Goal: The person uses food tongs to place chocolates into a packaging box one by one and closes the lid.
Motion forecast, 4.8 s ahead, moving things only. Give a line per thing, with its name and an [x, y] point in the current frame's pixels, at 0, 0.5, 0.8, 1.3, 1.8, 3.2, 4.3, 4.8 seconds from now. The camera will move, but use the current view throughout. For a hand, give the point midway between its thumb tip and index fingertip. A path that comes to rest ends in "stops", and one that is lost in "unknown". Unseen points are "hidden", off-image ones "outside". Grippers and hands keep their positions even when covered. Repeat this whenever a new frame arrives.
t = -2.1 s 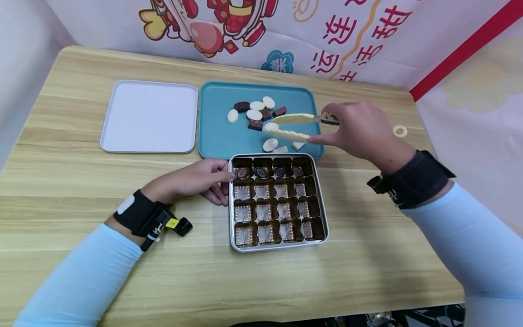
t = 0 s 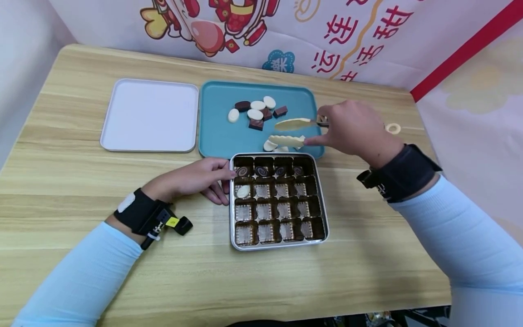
cream food tongs: [322, 132] [313, 138] [317, 129] [329, 125] [333, 128] [336, 144] [321, 168] [326, 138]
white oval chocolate: [270, 145] [266, 146] [269, 131] [279, 130] [279, 133] [278, 138] [264, 188] [261, 191]
right hand: [309, 138] [309, 141] [307, 133] [316, 126] [320, 131] [324, 146] [310, 171] [315, 142]

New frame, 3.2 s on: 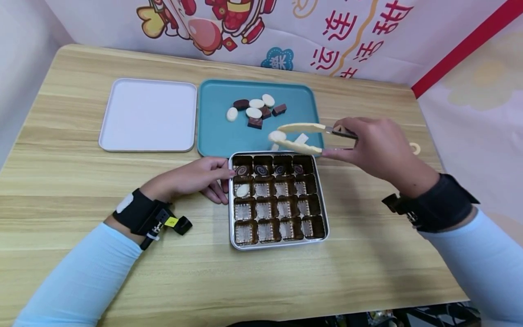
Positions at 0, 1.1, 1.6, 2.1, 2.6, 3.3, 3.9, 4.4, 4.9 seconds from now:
cream food tongs: [335, 142] [320, 167] [326, 136] [315, 106] [311, 106] [329, 120] [312, 105] [313, 117] [316, 114]
white oval chocolate: [277, 136] [263, 187] stops
white oval chocolate: [268, 100] [268, 100] [268, 100] [268, 100] [265, 98] [270, 96] [270, 95] [271, 108] [272, 110]
brown rectangular chocolate: [279, 110] [279, 110] [279, 110] [279, 110] [285, 114] [294, 123] [306, 120] stops
right hand: [323, 144] [309, 169] [314, 140] [303, 112] [300, 111] [319, 124] [297, 107] [305, 120] [309, 117]

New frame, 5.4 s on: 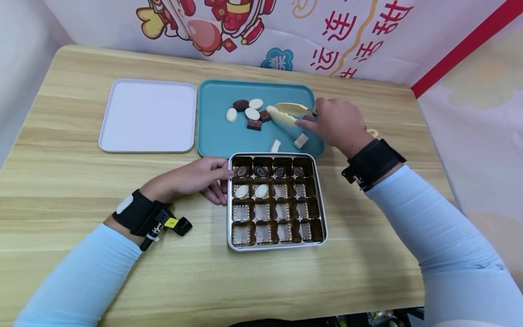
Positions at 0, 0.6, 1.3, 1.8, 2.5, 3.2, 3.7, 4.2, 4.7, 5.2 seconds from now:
cream food tongs: [316, 119] [338, 147] [345, 191] [343, 208] [345, 199] [310, 107] [301, 109] [306, 112] [329, 116] [336, 134]
white oval chocolate: [272, 111] [285, 132] [286, 180] [285, 186] [281, 190] stops
white oval chocolate: [256, 104] [256, 104] [256, 104] [256, 104] [256, 104] [256, 104] [254, 101] [258, 107] [281, 105] [284, 124]
right hand: [307, 124] [331, 152] [337, 195] [334, 209] [335, 199] [296, 113] [292, 112] [297, 115] [318, 118] [325, 137]

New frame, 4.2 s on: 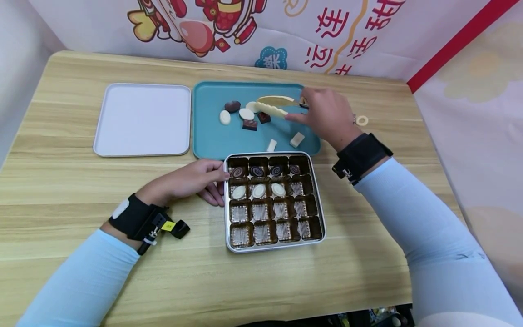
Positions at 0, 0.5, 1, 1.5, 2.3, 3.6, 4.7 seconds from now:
cream food tongs: [301, 110] [324, 113] [331, 132] [325, 134] [325, 132] [360, 201] [349, 154]
white oval chocolate: [253, 107] [276, 104] [280, 123] [280, 122] [283, 119] [304, 183] [297, 187]
right hand: [292, 114] [313, 116] [320, 135] [317, 140] [317, 137] [351, 203] [339, 156]

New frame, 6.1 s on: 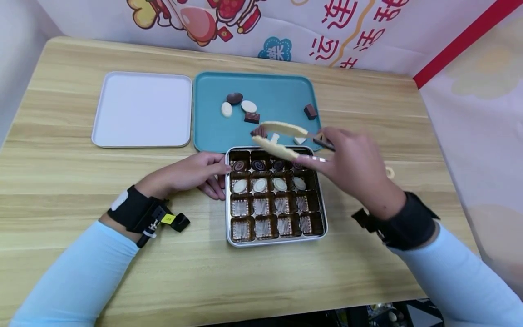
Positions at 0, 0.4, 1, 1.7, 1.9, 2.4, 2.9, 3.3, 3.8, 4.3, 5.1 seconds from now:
cream food tongs: [311, 149] [308, 186] [293, 186] [295, 184] [295, 183] [307, 163] [303, 119] [281, 99] [283, 99] [322, 128] [330, 124]
brown square chocolate: [259, 134] [249, 184] [241, 204] stops
dark oval chocolate: [235, 98] [235, 98] [235, 98] [235, 98] [235, 98] [235, 98] [235, 98] [235, 98] [236, 95] [273, 120] [284, 132]
right hand: [303, 153] [297, 187] [286, 188] [287, 187] [287, 187] [297, 166] [292, 121] [267, 100] [272, 103] [316, 131] [324, 129]

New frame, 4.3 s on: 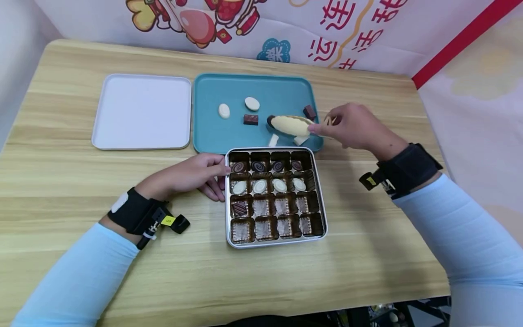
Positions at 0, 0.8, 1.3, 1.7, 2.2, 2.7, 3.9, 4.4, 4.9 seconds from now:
cream food tongs: [320, 128] [328, 125] [332, 132] [332, 132] [335, 122] [333, 126] [326, 171] [322, 181] [316, 173]
dark oval chocolate: [271, 121] [282, 133] [281, 129] [278, 126] [283, 121] [286, 116] [261, 170] [264, 201] [264, 201]
right hand: [315, 131] [323, 130] [319, 134] [325, 137] [330, 129] [325, 131] [314, 172] [305, 188] [300, 181]

